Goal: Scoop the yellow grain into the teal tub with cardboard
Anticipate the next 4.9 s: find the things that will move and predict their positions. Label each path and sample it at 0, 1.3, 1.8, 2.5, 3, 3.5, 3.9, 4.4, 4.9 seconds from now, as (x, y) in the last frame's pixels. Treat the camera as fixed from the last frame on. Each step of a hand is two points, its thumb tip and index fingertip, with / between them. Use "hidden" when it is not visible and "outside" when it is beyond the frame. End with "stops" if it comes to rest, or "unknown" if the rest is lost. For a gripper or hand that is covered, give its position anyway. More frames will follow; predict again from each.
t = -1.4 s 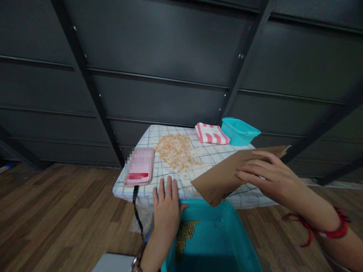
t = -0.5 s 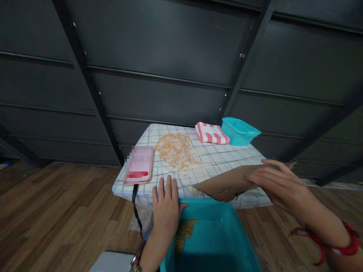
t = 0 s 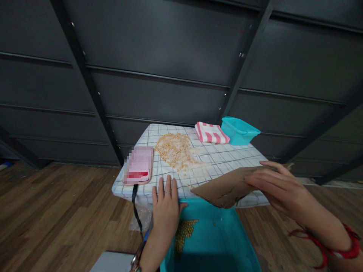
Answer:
brown cardboard sheet: (238, 184) (240, 181) (237, 181) (241, 192) (239, 180) (257, 195) (250, 186) (234, 182) (239, 190)
right hand: (265, 182)/(245, 185) (261, 180)/(244, 183) (260, 180)/(242, 184) (270, 188)/(252, 191) (262, 182)/(244, 184) (288, 198)/(264, 199) (276, 189)/(255, 190) (253, 183)/(237, 186) (261, 190)/(244, 192)

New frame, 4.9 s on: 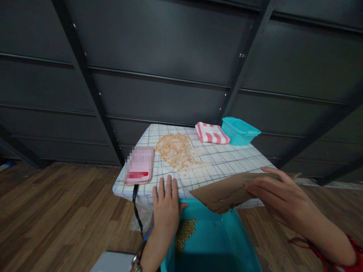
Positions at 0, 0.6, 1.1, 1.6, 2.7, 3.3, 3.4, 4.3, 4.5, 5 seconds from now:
brown cardboard sheet: (239, 190) (243, 190) (235, 176) (235, 152) (224, 145) (222, 146) (221, 146) (228, 155) (233, 151) (237, 161)
left hand: (177, 198)/(175, 179) (179, 197)/(176, 179) (180, 198)/(175, 179) (180, 197)/(176, 179) (187, 195)/(182, 179) stops
right hand: (261, 190)/(245, 192) (271, 194)/(251, 194) (254, 179)/(237, 179) (246, 153)/(238, 152) (233, 150)/(221, 145) (232, 150)/(220, 147) (231, 150)/(220, 148) (238, 153)/(227, 152) (244, 152)/(232, 150) (249, 159)/(238, 158)

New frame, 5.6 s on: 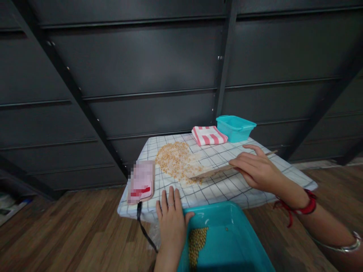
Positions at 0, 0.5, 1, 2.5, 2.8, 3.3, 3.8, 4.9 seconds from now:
brown cardboard sheet: (226, 168) (224, 174) (227, 175) (245, 186) (253, 190) (250, 187) (252, 188) (250, 193)
right hand: (241, 165)/(228, 167) (242, 171)/(228, 173) (246, 174)/(231, 176) (268, 185)/(252, 187) (278, 189)/(262, 192) (271, 187)/(256, 189) (276, 188)/(261, 191) (272, 194)/(259, 195)

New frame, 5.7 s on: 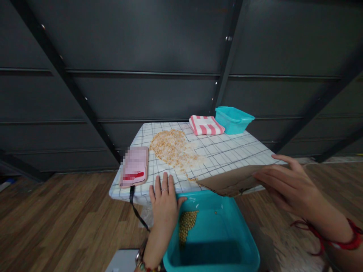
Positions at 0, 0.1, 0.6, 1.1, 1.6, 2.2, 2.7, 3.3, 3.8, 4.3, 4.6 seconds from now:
brown cardboard sheet: (244, 179) (245, 180) (244, 179) (244, 180) (246, 181) (247, 187) (243, 176) (243, 173) (240, 172) (239, 172) (236, 176)
right hand: (268, 180)/(254, 180) (267, 181)/(253, 181) (267, 179)/(252, 180) (267, 179)/(251, 180) (270, 181)/(254, 182) (272, 185)/(254, 185) (269, 176)/(252, 176) (265, 173)/(250, 174) (261, 173)/(246, 173) (258, 173)/(243, 172) (258, 175)/(243, 176)

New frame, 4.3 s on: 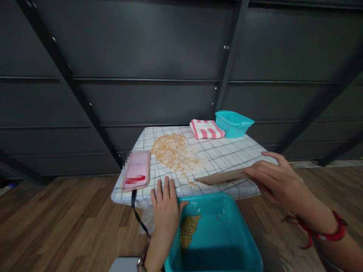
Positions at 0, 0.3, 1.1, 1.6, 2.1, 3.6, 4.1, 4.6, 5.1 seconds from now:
brown cardboard sheet: (238, 175) (236, 179) (232, 177) (232, 181) (233, 186) (238, 180) stops
right hand: (257, 176)/(243, 175) (257, 178)/(242, 179) (253, 178)/(237, 177) (254, 181)/(237, 182) (257, 184)/(241, 185) (260, 181)/(245, 181) (263, 184)/(247, 184) stops

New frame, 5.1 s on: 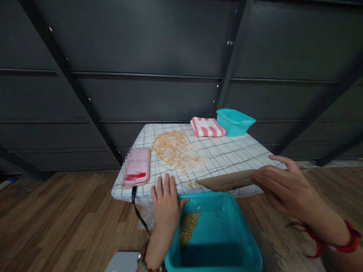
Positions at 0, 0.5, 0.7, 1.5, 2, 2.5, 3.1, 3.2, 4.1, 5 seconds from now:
brown cardboard sheet: (242, 180) (245, 186) (242, 184) (234, 185) (234, 182) (237, 185) (237, 185) (237, 185) (236, 184) (239, 179)
right hand: (267, 181)/(249, 181) (268, 187)/(254, 188) (266, 184)/(251, 185) (257, 183)/(242, 185) (256, 181)/(241, 182) (263, 183)/(246, 185) (263, 184)/(246, 185) (262, 184)/(246, 185) (261, 184)/(244, 184) (262, 180)/(246, 180)

